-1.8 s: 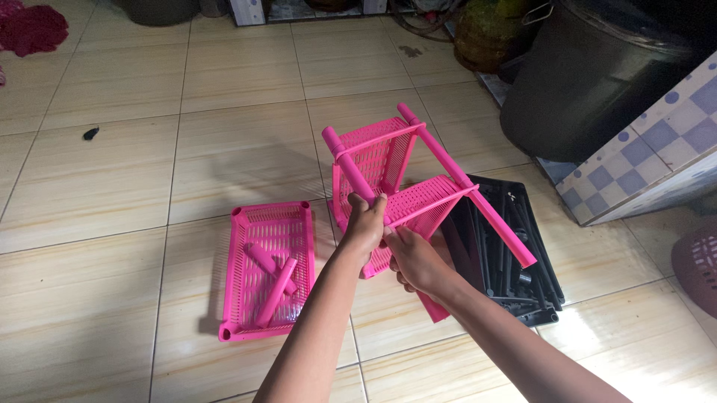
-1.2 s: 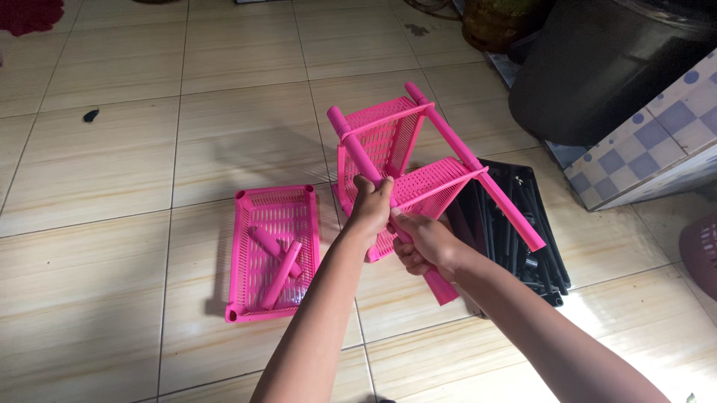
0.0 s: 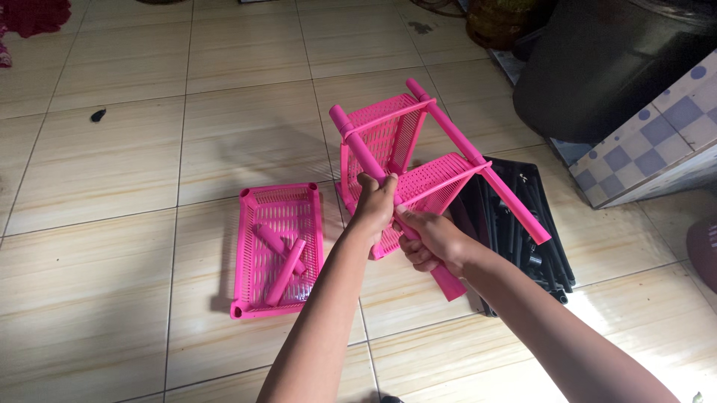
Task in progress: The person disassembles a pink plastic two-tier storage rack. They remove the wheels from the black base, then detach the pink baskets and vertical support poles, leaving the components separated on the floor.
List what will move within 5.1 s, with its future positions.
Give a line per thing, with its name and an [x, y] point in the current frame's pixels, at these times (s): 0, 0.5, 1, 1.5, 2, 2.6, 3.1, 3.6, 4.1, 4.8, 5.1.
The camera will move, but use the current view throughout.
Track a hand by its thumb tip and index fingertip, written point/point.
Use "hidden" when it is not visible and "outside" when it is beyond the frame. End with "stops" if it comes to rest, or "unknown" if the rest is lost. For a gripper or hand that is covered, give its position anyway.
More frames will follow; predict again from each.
pink plastic rack with legs: [392, 151] [393, 153] [394, 153] [396, 153] [396, 153] [385, 151] [381, 152] [379, 166] [383, 164] [389, 168] [404, 161]
pink slotted rack basket: [430, 190] [430, 193] [430, 194] [424, 199] [424, 199] [413, 197] [425, 176] [423, 198] [427, 195] [438, 196] [450, 193]
pink plastic pole: [432, 261] [434, 263] [439, 271] [411, 281] [293, 263] [251, 294] stops
pink plastic pole: [516, 205] [516, 205] [516, 205] [516, 205] [516, 205] [499, 204] [427, 243] [420, 285] [426, 282] [442, 275] [438, 280]
left hand: [393, 173]/[381, 179] [393, 174]/[380, 178] [394, 175]/[380, 177] [413, 286]/[399, 274] [297, 267]/[285, 264] [382, 203]/[368, 172] [357, 229]/[360, 230] [371, 221]/[366, 221] [377, 221]/[371, 221] [386, 205]/[385, 209] [378, 212]/[384, 214]
right hand: [402, 207]/[398, 232] [402, 208]/[404, 236] [401, 225]/[403, 256] [395, 243]/[386, 250] [411, 247]/[401, 251] [488, 180]/[467, 190] [414, 245]/[417, 248] [395, 251]/[385, 263] [394, 248]/[397, 268] [406, 236]/[412, 257] [401, 249]/[403, 262]

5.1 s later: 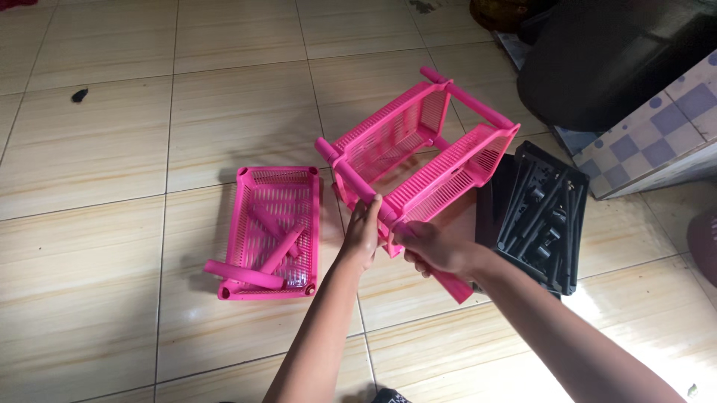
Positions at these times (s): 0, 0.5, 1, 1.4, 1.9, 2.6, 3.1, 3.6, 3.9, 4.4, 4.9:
pink plastic rack with legs: [403, 146] [400, 156] [402, 159] [402, 160] [402, 159] [398, 156] [398, 156] [398, 153] [406, 132] [357, 170] [396, 166]
pink slotted rack basket: [450, 179] [444, 185] [447, 186] [445, 187] [445, 190] [438, 193] [438, 193] [435, 190] [450, 161] [414, 200] [447, 212]
pink plastic pole: [437, 266] [431, 267] [434, 268] [434, 264] [430, 271] [419, 241] [278, 241] [262, 267] stops
left hand: [376, 197]/[382, 200] [370, 201]/[378, 211] [372, 202]/[379, 210] [375, 199]/[380, 204] [380, 203]/[382, 206] [383, 224]/[381, 224] [296, 249]/[280, 249] [385, 216]/[352, 195] [389, 221]/[380, 209] [343, 181]/[370, 186] [369, 183]/[388, 190]
right hand: [399, 234]/[401, 248] [394, 237]/[404, 254] [389, 229]/[392, 251] [390, 226]/[406, 254] [392, 227]/[408, 260] [421, 198]/[415, 231] [433, 206]/[429, 212] [432, 180]/[429, 188] [417, 193]/[426, 172] [382, 269]/[386, 250] [389, 265]/[397, 205]

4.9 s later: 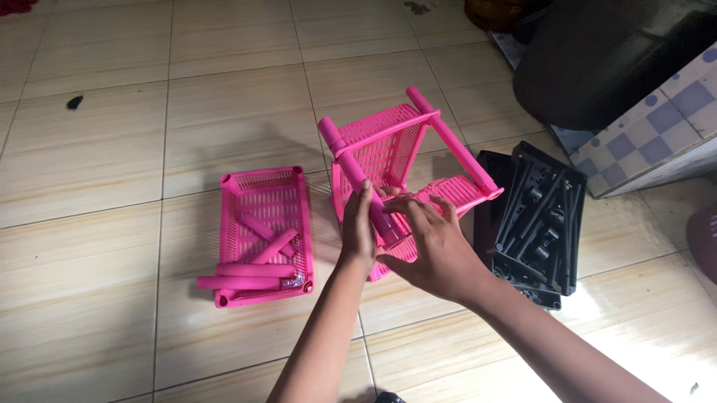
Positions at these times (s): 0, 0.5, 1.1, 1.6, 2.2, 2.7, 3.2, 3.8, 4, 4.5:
pink plastic rack with legs: [387, 162] [392, 156] [383, 125] [374, 117] [389, 140] [385, 140] [397, 139] [397, 140] [399, 140] [393, 140]
pink slotted rack basket: [437, 207] [443, 201] [431, 168] [413, 168] [438, 166] [432, 172] [438, 177] stops
left hand: [362, 180]/[381, 188] [360, 181]/[383, 176] [359, 134]/[373, 139] [368, 137]/[360, 131] [374, 164]/[371, 173] [365, 185]/[362, 184] [367, 184]/[364, 189] [363, 181]/[359, 186] [363, 182]/[359, 186] [370, 185]/[369, 190]
right hand: [382, 261]/[388, 202] [380, 217]/[387, 190] [376, 163]/[382, 145] [469, 106]/[463, 130] [391, 194]/[399, 201] [372, 202]/[377, 190] [375, 208]/[390, 202] [376, 207]/[388, 210] [372, 205]/[387, 210] [380, 215]/[393, 192]

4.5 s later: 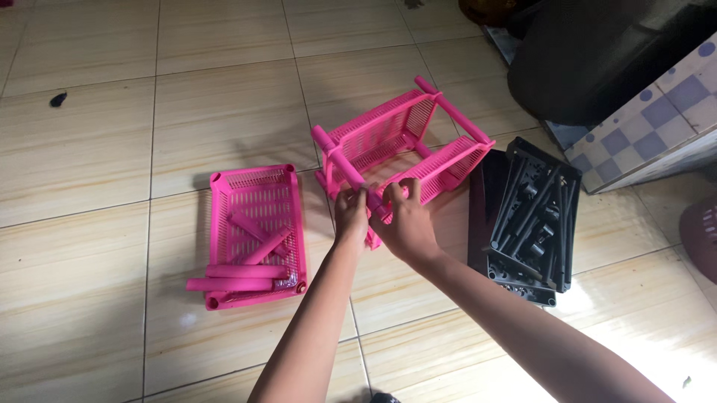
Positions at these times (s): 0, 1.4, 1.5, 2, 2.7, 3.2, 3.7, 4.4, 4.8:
pink plastic rack with legs: [387, 140] [385, 142] [385, 142] [393, 136] [392, 137] [390, 138] [385, 137] [351, 126] [369, 121]
pink slotted rack basket: [432, 176] [445, 179] [445, 177] [433, 179] [428, 180] [430, 183] [419, 188] [404, 163] [415, 167]
left hand: [365, 185]/[364, 190] [364, 139]/[361, 152] [361, 144]/[360, 154] [356, 192]/[349, 194] [362, 193]/[347, 200] [361, 197]/[343, 200] [358, 195]/[346, 204] [354, 138]/[360, 142] [356, 135]/[368, 146]
right hand: [374, 216]/[388, 193] [378, 175]/[396, 154] [376, 179]/[392, 155] [374, 218]/[380, 199] [380, 218]/[379, 190] [380, 217]/[382, 199] [450, 160]/[451, 162] [382, 185]/[396, 166] [365, 178]/[373, 148]

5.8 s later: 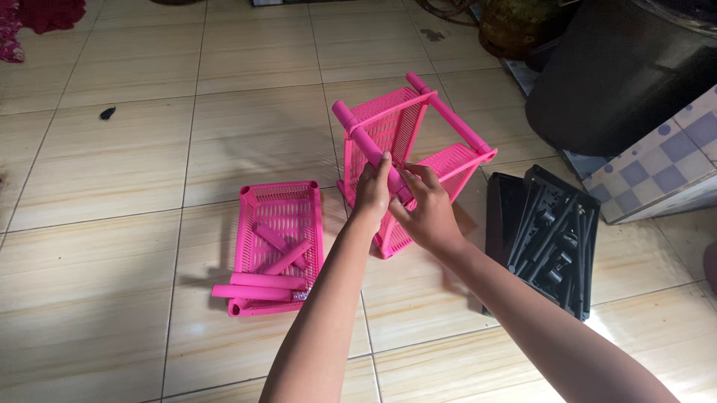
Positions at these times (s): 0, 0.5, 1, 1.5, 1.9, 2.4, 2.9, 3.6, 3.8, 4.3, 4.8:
pink plastic rack with legs: [390, 137] [388, 140] [379, 140] [384, 148] [403, 145] [395, 178] [399, 182] [404, 178] [404, 176] [388, 171] [350, 160]
pink slotted rack basket: [437, 185] [434, 185] [436, 192] [438, 205] [467, 146] [449, 215] [452, 221] [464, 215] [467, 210] [458, 201] [429, 191]
left hand: [384, 154]/[393, 166] [378, 153]/[386, 159] [369, 155]/[375, 160] [397, 167]/[384, 166] [366, 203]/[376, 213] [365, 221]/[381, 223] [359, 223]/[379, 224] [382, 206]/[397, 213] [379, 200]/[397, 204] [377, 189]/[390, 199] [351, 184]/[359, 184]
right hand: [394, 200]/[399, 169] [397, 208]/[411, 178] [403, 217]/[426, 195] [462, 158]/[459, 162] [423, 213]/[428, 203] [401, 246]/[396, 248] [394, 246]/[390, 257] [396, 247]/[402, 215] [405, 243]/[404, 210] [403, 228]/[416, 205] [395, 242]/[408, 224]

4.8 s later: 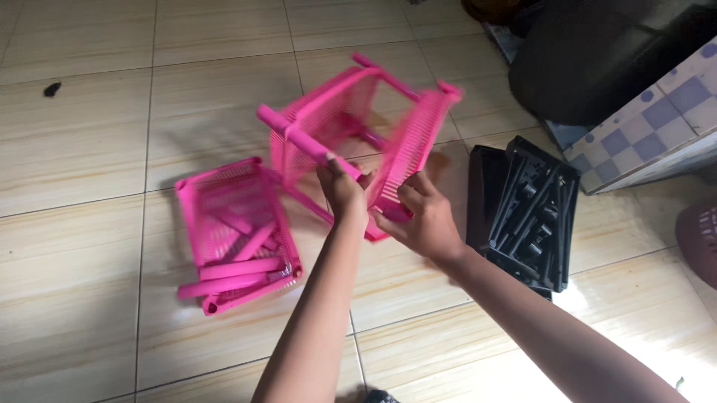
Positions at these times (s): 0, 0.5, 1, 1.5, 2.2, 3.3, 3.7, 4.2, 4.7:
pink plastic rack with legs: [325, 125] [349, 131] [352, 135] [352, 135] [352, 135] [367, 140] [376, 160] stops
pink slotted rack basket: [410, 157] [423, 194] [431, 114] [277, 248] [253, 252] stops
pink basket holding loose poles: [237, 233] [237, 233] [237, 233] [194, 228] [110, 243] [225, 228] stops
pink plastic pole: [222, 284] [222, 284] [222, 284] [221, 285] [135, 308] [195, 285] stops
pink plastic pole: [240, 269] [240, 269] [240, 269] [232, 268] [165, 275] [225, 270] [220, 266] stops
left hand: [332, 153]/[341, 153] [341, 177]/[357, 178] [260, 254]/[227, 253] [247, 284]/[249, 292] [154, 301]/[155, 313] [196, 291]/[141, 312] [342, 199]/[333, 190] [365, 198]/[358, 181] [365, 197]/[357, 182]
right hand: [378, 214]/[391, 194] [426, 191]/[442, 179] [421, 235]/[433, 231] [323, 343]/[310, 335] [305, 329]/[291, 297] [376, 198]/[379, 200] [371, 240]/[376, 240] [364, 231]/[362, 233] [363, 221]/[370, 228]

